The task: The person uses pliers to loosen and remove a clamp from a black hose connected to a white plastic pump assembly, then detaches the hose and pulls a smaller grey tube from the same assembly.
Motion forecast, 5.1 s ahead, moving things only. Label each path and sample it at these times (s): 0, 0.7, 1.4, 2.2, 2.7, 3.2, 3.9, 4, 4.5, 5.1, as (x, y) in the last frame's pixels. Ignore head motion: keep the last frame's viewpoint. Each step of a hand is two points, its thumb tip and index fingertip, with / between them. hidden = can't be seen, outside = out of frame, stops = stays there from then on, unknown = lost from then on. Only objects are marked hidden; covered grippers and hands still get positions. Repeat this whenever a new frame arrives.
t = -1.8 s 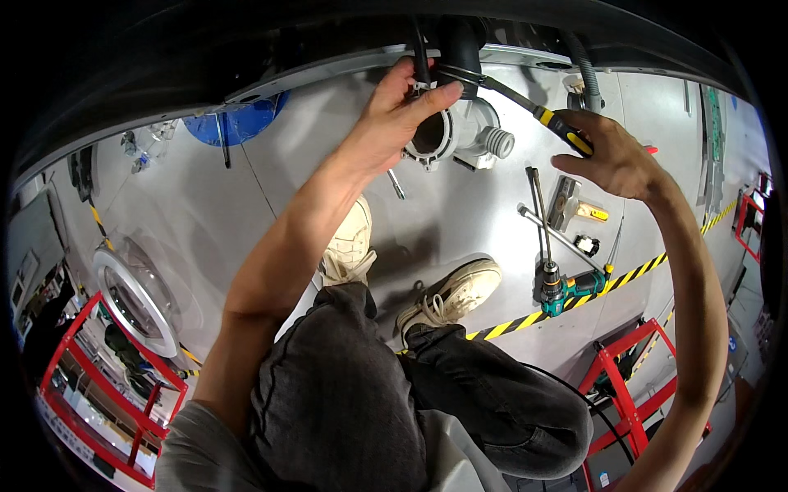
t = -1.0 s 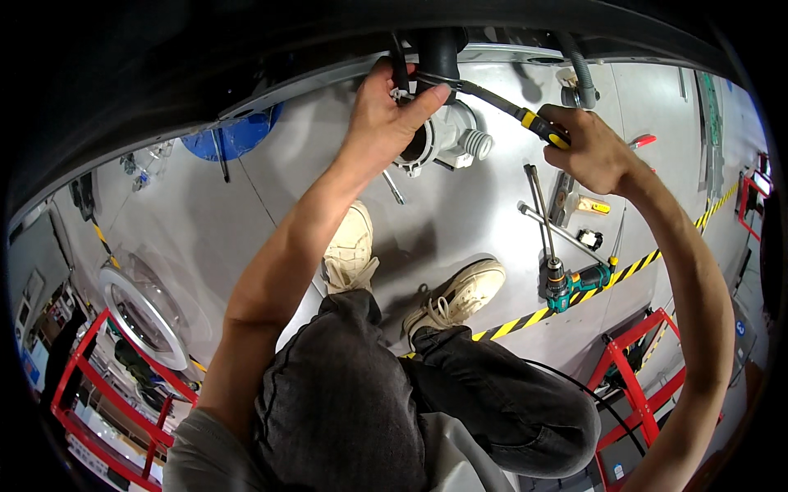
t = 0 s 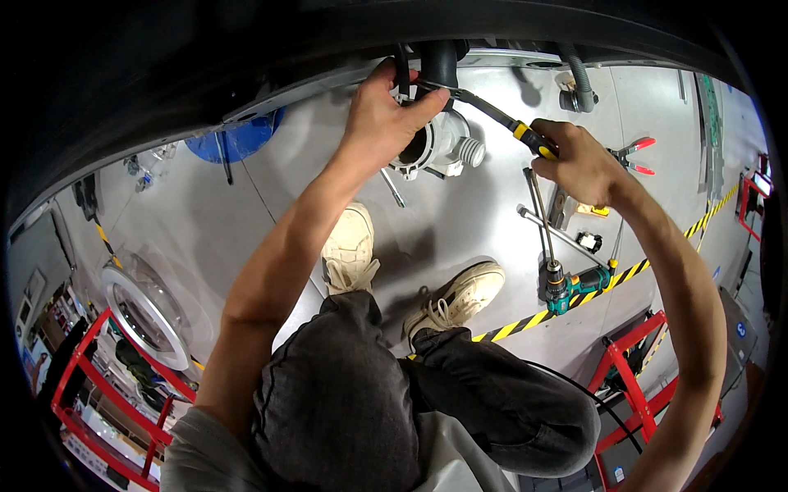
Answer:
yellow and black pliers: (517, 128) (519, 120) (526, 124) (525, 129) (518, 126) (520, 120) (513, 129) (515, 128) (526, 115) (524, 127)
white plastic pump assembly: (436, 143) (429, 142) (440, 141) (438, 142) (429, 140) (433, 134) (437, 125) (438, 125) (438, 134) (442, 132)
left hand: (446, 96)/(424, 80) (423, 99)/(417, 74) (456, 113)/(431, 74) (458, 105)/(433, 75) (446, 104)/(427, 75) (442, 129)/(415, 90) (430, 133)/(394, 88) (430, 132)/(396, 85) (430, 136)/(423, 92) (436, 134)/(409, 89)
right hand: (542, 165)/(543, 151) (532, 158)/(542, 138) (553, 158)/(547, 120) (534, 157)/(543, 148) (532, 152)/(537, 147) (534, 148)/(540, 139) (541, 160)/(542, 144) (542, 157)/(541, 140) (548, 131)/(530, 103) (561, 154)/(553, 140)

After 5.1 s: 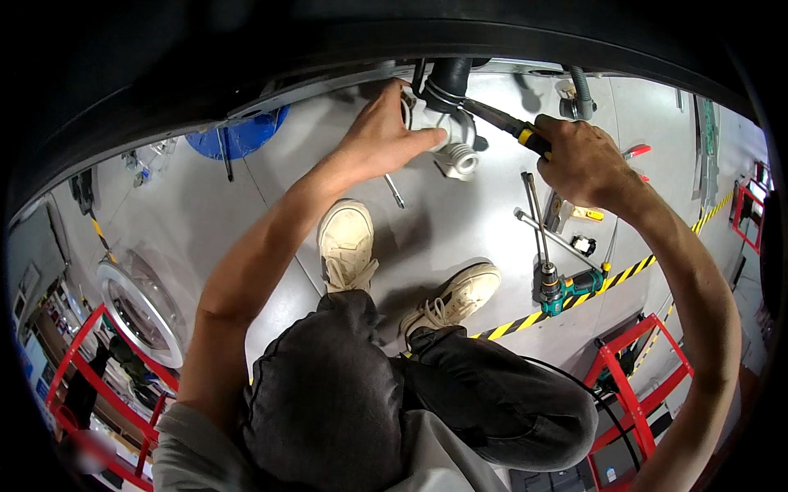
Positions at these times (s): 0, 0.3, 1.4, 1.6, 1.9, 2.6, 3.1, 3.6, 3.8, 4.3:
yellow and black pliers: (523, 133) (524, 135) (541, 128) (538, 131) (525, 128) (522, 130) (527, 130) (523, 130) (523, 132) (536, 137)
white plastic pump assembly: (443, 135) (445, 135) (451, 136) (454, 139) (453, 140) (454, 141) (460, 140) (455, 139) (454, 138) (469, 142)
metal wire hose clamp: (445, 96) (449, 99) (451, 96) (451, 96) (451, 96) (452, 97) (459, 100) (451, 96) (449, 94) (461, 94)
left hand: (438, 137)/(413, 92) (439, 144)/(429, 98) (446, 140)/(434, 104) (448, 139)/(436, 103) (450, 141)/(436, 104) (450, 142)/(434, 105) (452, 151)/(432, 78) (447, 137)/(432, 84) (445, 135)/(427, 84) (454, 130)/(438, 76)
right hand: (558, 159)/(551, 146) (547, 157)/(538, 134) (556, 154)/(553, 126) (557, 155)/(551, 121) (548, 159)/(539, 114) (549, 149)/(538, 118) (542, 151)/(534, 120) (543, 153)/(536, 130) (539, 152)/(532, 133) (557, 162)/(552, 147)

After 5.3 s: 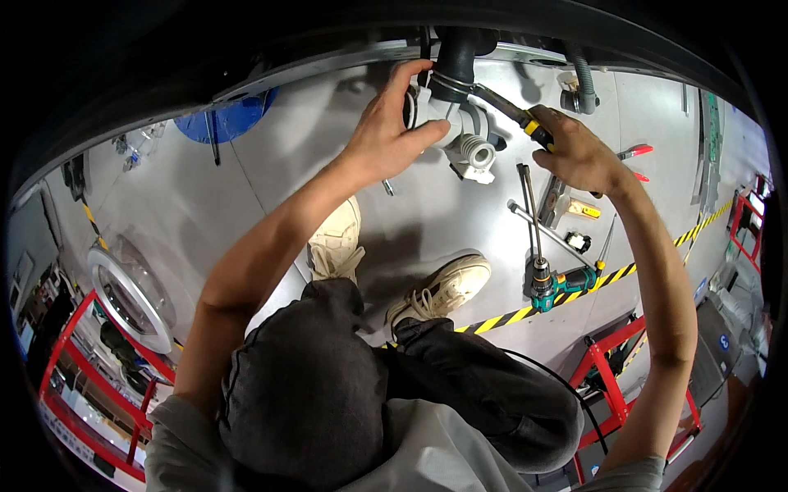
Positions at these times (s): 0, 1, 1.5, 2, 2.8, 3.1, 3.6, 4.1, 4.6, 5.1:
yellow and black pliers: (529, 124) (546, 180) (541, 136) (529, 131) (533, 121) (534, 123) (536, 131) (524, 120) (542, 131) (532, 135)
right hand: (542, 156)/(536, 126) (537, 204)/(530, 190) (556, 181)/(551, 132) (549, 173)/(544, 120) (555, 150)/(546, 118) (559, 154)/(544, 123) (562, 170)/(555, 141) (548, 150)/(535, 128) (568, 168)/(560, 140) (562, 175)/(557, 151)

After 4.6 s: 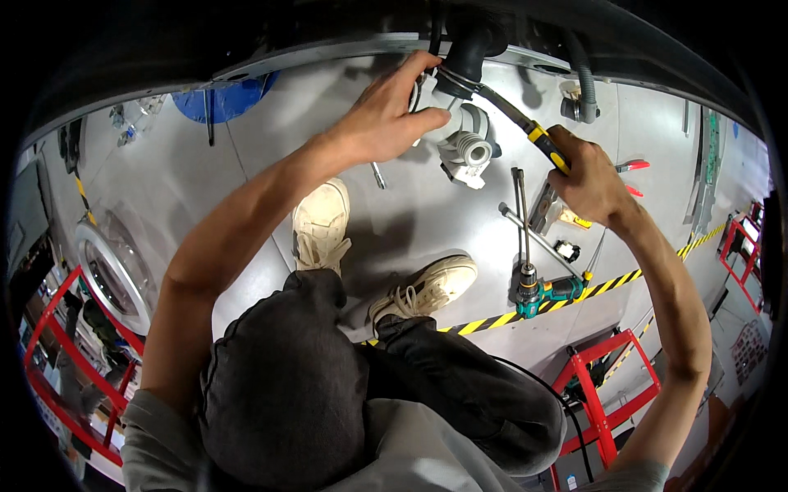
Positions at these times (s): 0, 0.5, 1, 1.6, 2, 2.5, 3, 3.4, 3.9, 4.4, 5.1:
yellow and black pliers: (536, 133) (526, 136) (520, 127) (530, 138) (520, 121) (544, 110) (526, 155) (533, 179) stops
white plastic pump assembly: (453, 128) (444, 127) (441, 125) (445, 127) (436, 127) (439, 127) (466, 132) (476, 127) (497, 132) (513, 130) (494, 127)
metal wire hose clamp: (458, 80) (454, 80) (452, 80) (456, 88) (447, 81) (484, 93) stops
left hand: (440, 114)/(436, 63) (431, 118)/(434, 64) (422, 123)/(427, 70) (429, 124)/(437, 61) (416, 129)/(426, 58) (430, 136)/(423, 64) (453, 129)/(428, 69) (473, 129)/(442, 72) (495, 141)/(451, 77) (498, 125)/(486, 102) (495, 130)/(478, 101)
right hand: (560, 173)/(554, 145) (554, 179)/(550, 156) (541, 156)/(529, 135) (562, 172)/(555, 151) (545, 150)/(526, 120) (552, 144)/(555, 125) (516, 171)/(536, 157) (543, 133)/(524, 127) (551, 108)/(524, 105) (548, 125)/(525, 118) (551, 131)/(521, 128)

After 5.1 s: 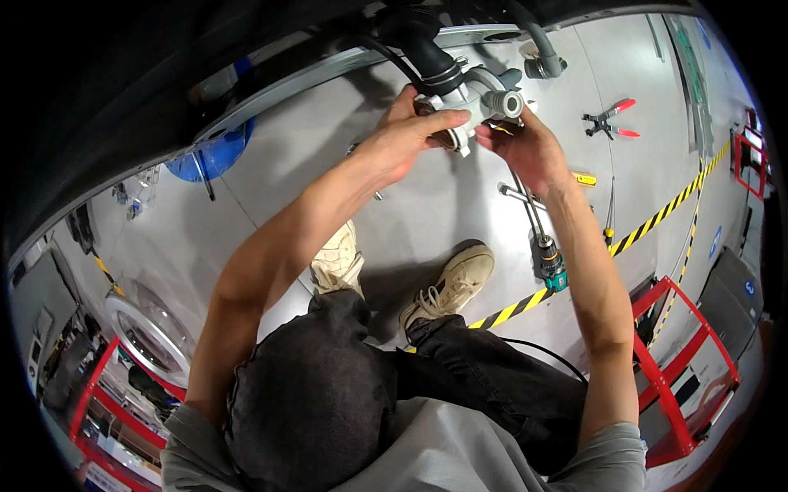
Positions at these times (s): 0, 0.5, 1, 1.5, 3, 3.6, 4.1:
yellow and black pliers: (507, 127) (515, 138) (535, 134) (526, 101) (507, 89) (512, 90) (513, 95)
white plastic pump assembly: (468, 111) (447, 124) (440, 125) (440, 127) (435, 128) (445, 128) (443, 128)
metal wire hose clamp: (443, 76) (443, 76) (443, 76) (443, 76) (421, 82) stops
left hand: (464, 112)/(444, 91) (424, 118)/(419, 94) (426, 119)/(415, 92) (427, 117)/(414, 91) (426, 122)/(413, 93) (439, 117)/(414, 95) (432, 119)/(406, 97)
right hand: (525, 97)/(497, 104) (512, 166)/(523, 129) (538, 158)/(546, 142) (550, 130)/(541, 99) (537, 113)/(522, 76) (546, 107)/(519, 79) (544, 114)/(525, 96)

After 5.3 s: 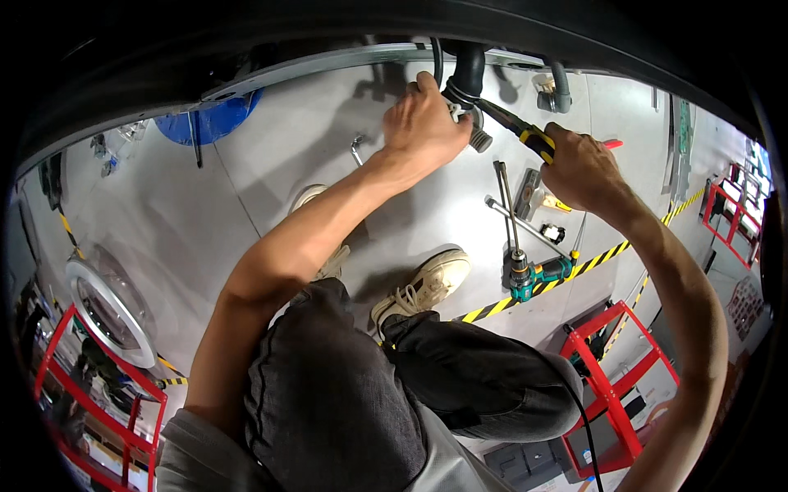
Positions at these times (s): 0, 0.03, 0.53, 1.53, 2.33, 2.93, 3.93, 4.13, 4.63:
yellow and black pliers: (527, 134) (526, 132) (530, 136) (591, 179) (539, 164) (555, 176) (555, 176) hidden hidden
white plastic pump assembly: (468, 125) (466, 125) (468, 128) (494, 122) (508, 109) (522, 108) (528, 89) (530, 64) (555, 31)
thick black rubber hose: (468, 71) (468, 71) (468, 71) (468, 71) (468, 71) (499, 78) (469, 61) (472, 53) (495, 30)
metal wire hose clamp: (463, 95) (461, 93) (463, 97) (475, 75) stops
left hand: (462, 117)/(425, 91) (462, 118)/(425, 91) (458, 131)/(426, 96) (486, 123)/(467, 97) (483, 107)/(496, 107) (495, 106)/(513, 63) (461, 78)/(491, 52) (474, 78)/(486, 45) (514, 55)/(499, 30)
right hand: (559, 162)/(555, 147) (559, 162)/(554, 146) (558, 164)/(550, 146) (586, 211)/(595, 198) (525, 165)/(539, 155) (519, 109)/(503, 98) (526, 90)/(510, 75) (524, 74)/(514, 59) (583, 66)/(552, 56)

